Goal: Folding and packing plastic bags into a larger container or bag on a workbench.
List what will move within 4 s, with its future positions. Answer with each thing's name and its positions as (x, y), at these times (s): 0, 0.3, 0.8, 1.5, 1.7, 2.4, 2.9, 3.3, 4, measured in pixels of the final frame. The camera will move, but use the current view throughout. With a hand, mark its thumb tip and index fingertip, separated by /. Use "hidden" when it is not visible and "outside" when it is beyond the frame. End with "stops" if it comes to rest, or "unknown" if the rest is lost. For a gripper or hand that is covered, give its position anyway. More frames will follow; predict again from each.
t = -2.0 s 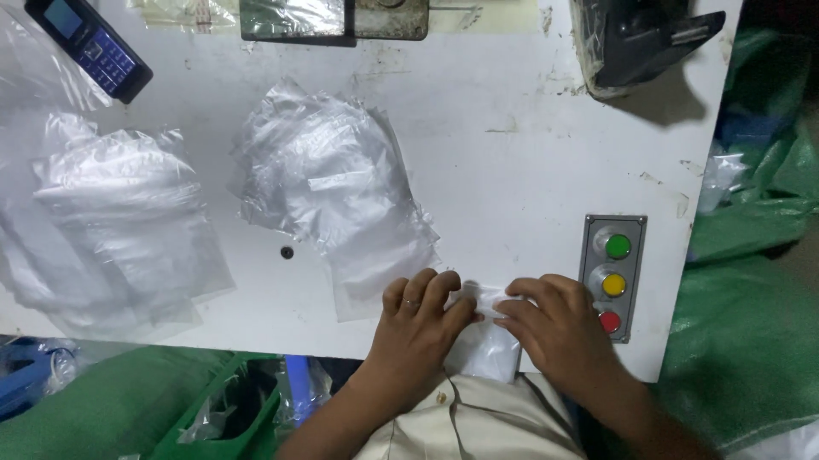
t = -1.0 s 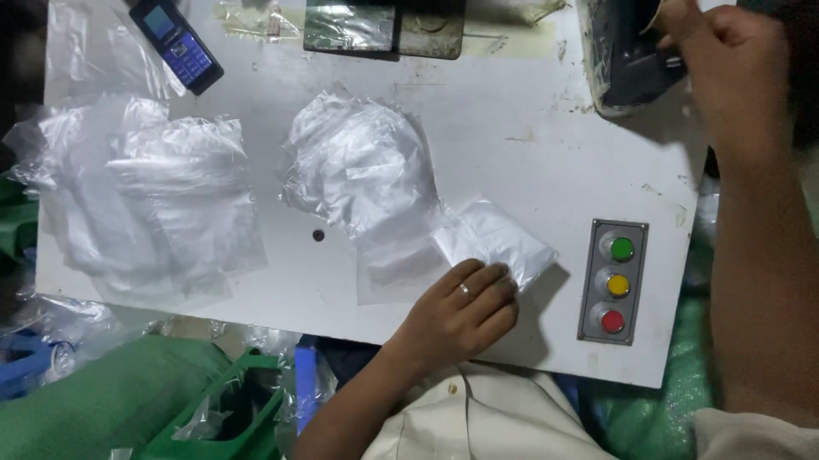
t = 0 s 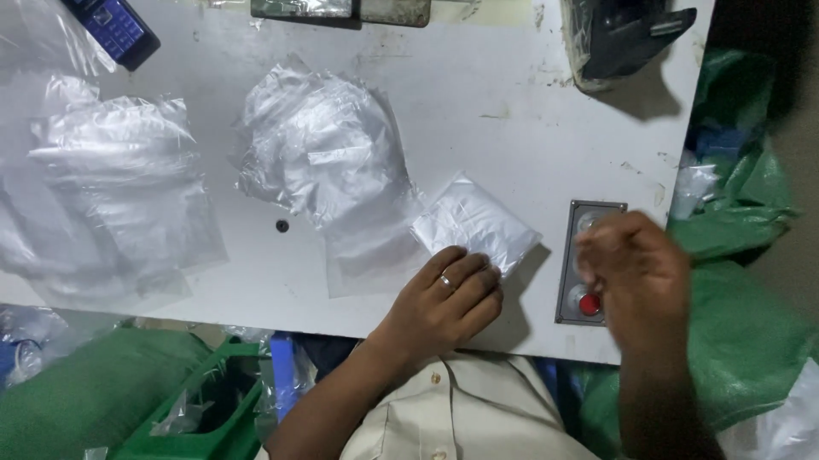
folded packet of clear plastic bags: (475, 227) (514, 245) (577, 194) (518, 170) stops
crumpled stack of clear plastic bags: (330, 169) (330, 169) (330, 169) (348, 183) (425, 245) (431, 291) (475, 280) (460, 282) (439, 290)
single clear plastic bag: hidden hidden hidden hidden hidden hidden hidden (149, 234) (382, 282)
left hand: (498, 275)/(492, 295) (519, 287)/(512, 288) (389, 263)/(392, 253) (317, 182)/(284, 177) (336, 284)/(329, 269) (378, 330)/(345, 284) (232, 279)/(216, 278) (147, 247)/(163, 275) (359, 266)/(374, 282)
right hand: (599, 234)/(590, 249) (534, 271)/(540, 276) (574, 243)/(581, 215) (360, 189)/(384, 118) (458, 259)/(485, 182) (442, 315)/(442, 303) (434, 305)/(437, 287) (425, 311)/(445, 272) (417, 308)/(425, 289)

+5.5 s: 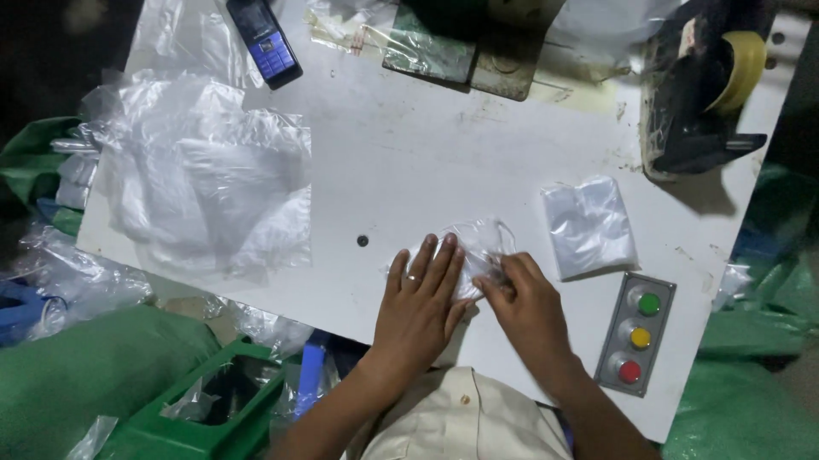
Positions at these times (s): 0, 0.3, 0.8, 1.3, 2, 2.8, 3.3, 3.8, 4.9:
crumpled stack of clear plastic bags: (471, 256) (462, 272) (449, 287) (462, 334) (462, 335) (471, 269) (501, 268) (573, 277) outside
left hand: (471, 297)/(461, 254) (448, 267)/(451, 247) (442, 280)/(437, 269) (457, 300)/(448, 295) (461, 308)/(451, 302) (487, 303)/(482, 303) (521, 298)/(518, 301) (501, 280)/(499, 268) (504, 288)/(501, 284)
right hand: (480, 283)/(490, 271) (455, 349)/(457, 302) (456, 357)/(447, 316) (478, 317)/(476, 295) (487, 304)/(485, 293) (723, 192)/(717, 219) (533, 289)/(526, 316) (568, 281)/(567, 269) outside

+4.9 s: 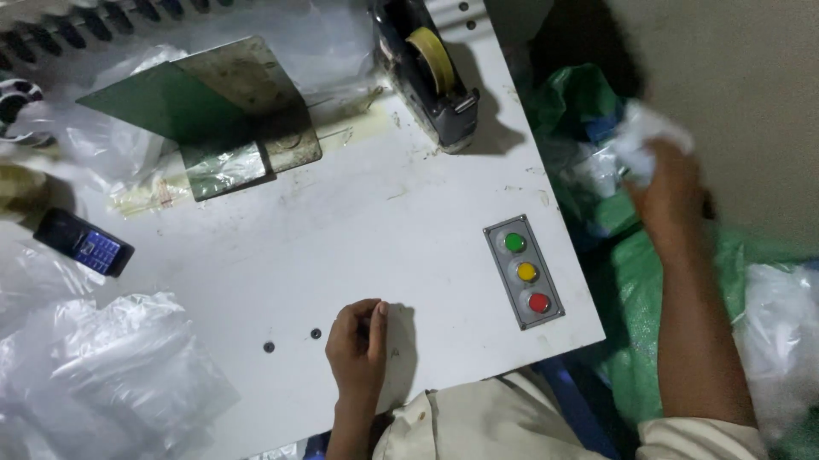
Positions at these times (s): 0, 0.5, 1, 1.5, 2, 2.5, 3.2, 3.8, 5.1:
narrow clear plastic bag: hidden hidden hidden (332, 227) (310, 258) (310, 258) hidden hidden hidden
stack of translucent plastic bags: (320, 49) (320, 49) (320, 49) (320, 49) (320, 49) (326, 15) (416, 181) (398, 386) (399, 330)
stack of clear plastic bags: (109, 134) (109, 134) (109, 134) (109, 134) (109, 134) (73, 91) (311, 254) stops
left hand: (380, 309)/(380, 306) (364, 312)/(365, 302) (341, 304)/(339, 290) (320, 305)/(312, 280) (105, 199)/(128, 203) (109, 90)/(105, 106) (286, 269)/(239, 253) (370, 413)/(366, 451) (226, 386)/(222, 384)
right hand: (649, 165)/(658, 156) (408, 281)/(403, 268) (371, 160)/(366, 148) (351, 267)/(336, 254) (348, 52)/(357, 51) (310, 42)/(341, 23) (423, 208)/(448, 159) (426, 404)/(402, 341) (391, 346)/(405, 315)

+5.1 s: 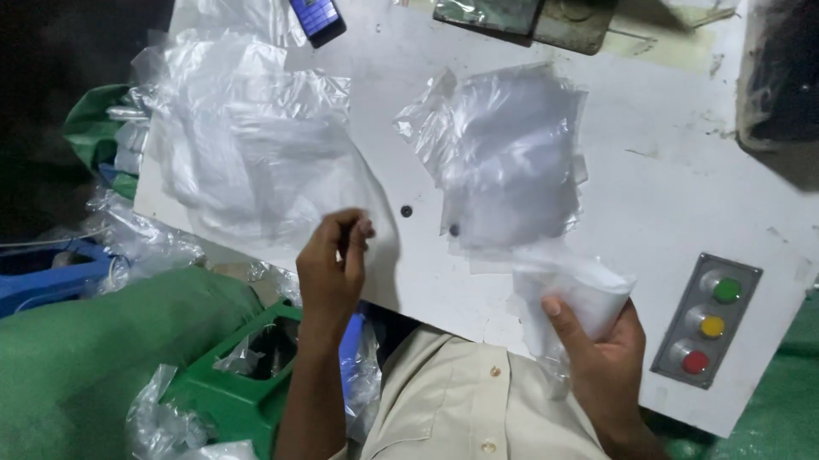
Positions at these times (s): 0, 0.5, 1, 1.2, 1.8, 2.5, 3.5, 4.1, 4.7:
stack of translucent plastic bags: (573, 296) (556, 304) (536, 312) (578, 314) (687, 295) (691, 265) (622, 296) (616, 296) (673, 215)
single clear plastic bag: (330, 192) (488, 291) hidden hidden hidden hidden hidden hidden hidden
left hand: (369, 226)/(362, 220) (479, 283)/(476, 293) (502, 273)/(507, 286) (568, 282)/(558, 281) (714, 367)/(723, 360) (635, 260)/(654, 227) (603, 288)/(597, 265) (588, 279)/(579, 273) (655, 267)/(647, 273)
right hand: (548, 304)/(573, 282) (539, 301)/(556, 295) (542, 331)/(542, 301) (551, 323)/(550, 281) (642, 326)/(637, 323) (610, 329)/(688, 303) (611, 310)/(634, 275) (603, 291)/(607, 274) outside

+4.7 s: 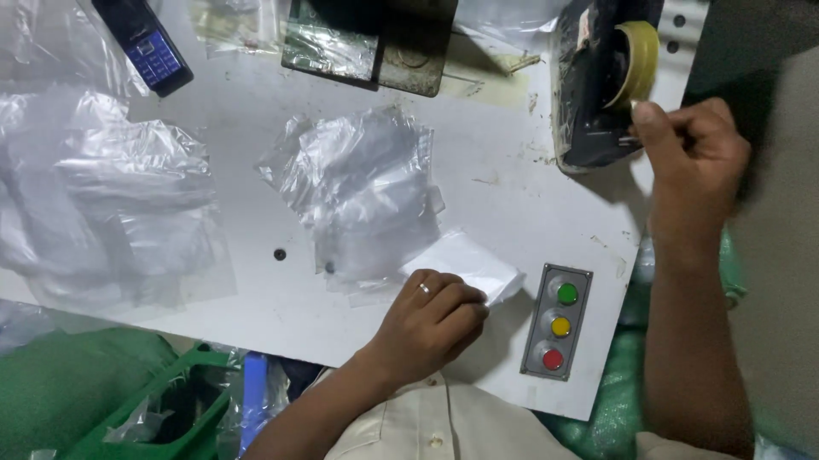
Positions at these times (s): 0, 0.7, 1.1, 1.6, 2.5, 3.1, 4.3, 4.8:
stack of translucent plastic bags: (471, 268) (503, 260) (740, 292) hidden hidden hidden hidden hidden
stack of clear plastic bags: (365, 192) (365, 192) (365, 192) (365, 192) (431, 311) (409, 350) (420, 317) (419, 313)
left hand: (482, 305)/(476, 311) (521, 290)/(512, 292) (456, 285)/(456, 266) (344, 249)/(340, 242) (362, 355)/(368, 334) (381, 370)/(328, 408) (252, 309)/(252, 310) (189, 285)/(182, 288)
right hand: (643, 110)/(648, 142) (533, 286)/(535, 288) (709, 291)/(739, 305) (433, 240)/(442, 210) (505, 271)/(510, 252) (445, 341)/(448, 299) (394, 329)/(399, 302) (401, 322)/(406, 296)

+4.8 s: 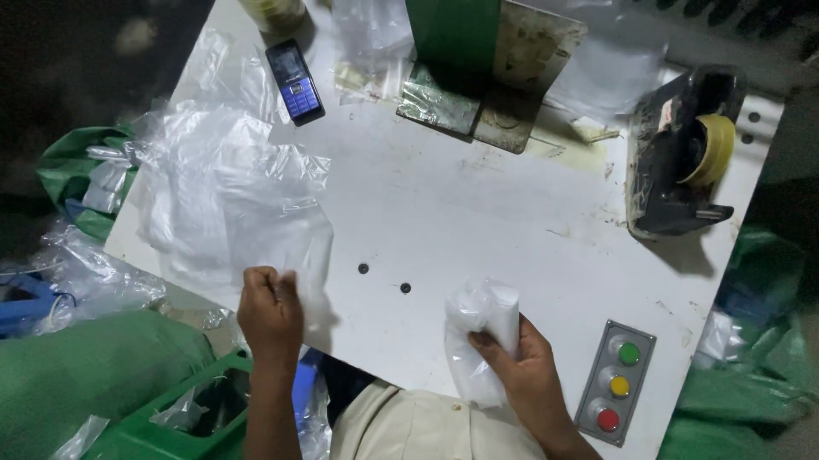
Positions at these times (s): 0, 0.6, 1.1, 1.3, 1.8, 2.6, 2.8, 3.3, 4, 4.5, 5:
stack of clear plastic bags: (482, 339) (464, 328) (443, 325) (452, 337) (459, 317) (477, 291) (464, 318) (474, 356) (476, 361) (479, 350) (459, 277)
single clear plastic bag: (284, 256) (419, 313) hidden hidden hidden hidden hidden hidden hidden hidden hidden
left hand: (293, 276)/(281, 279) (400, 285)/(418, 302) (453, 298)/(442, 311) (467, 317)/(454, 310) (508, 356)/(496, 341) (470, 332)/(461, 287) (463, 299)/(462, 264) (473, 333)/(466, 307) (469, 332)/(469, 318) (462, 333)/(458, 326) (466, 325)/(460, 328)
right hand: (474, 338)/(478, 317) (451, 330)/(453, 311) (458, 347)/(447, 303) (471, 326)/(473, 284) (491, 343)/(474, 322) (490, 307)/(492, 292) (475, 305)/(483, 284) (477, 355)/(493, 296) (487, 353)/(496, 320) (522, 320)/(524, 293) (733, 172)/(731, 190)

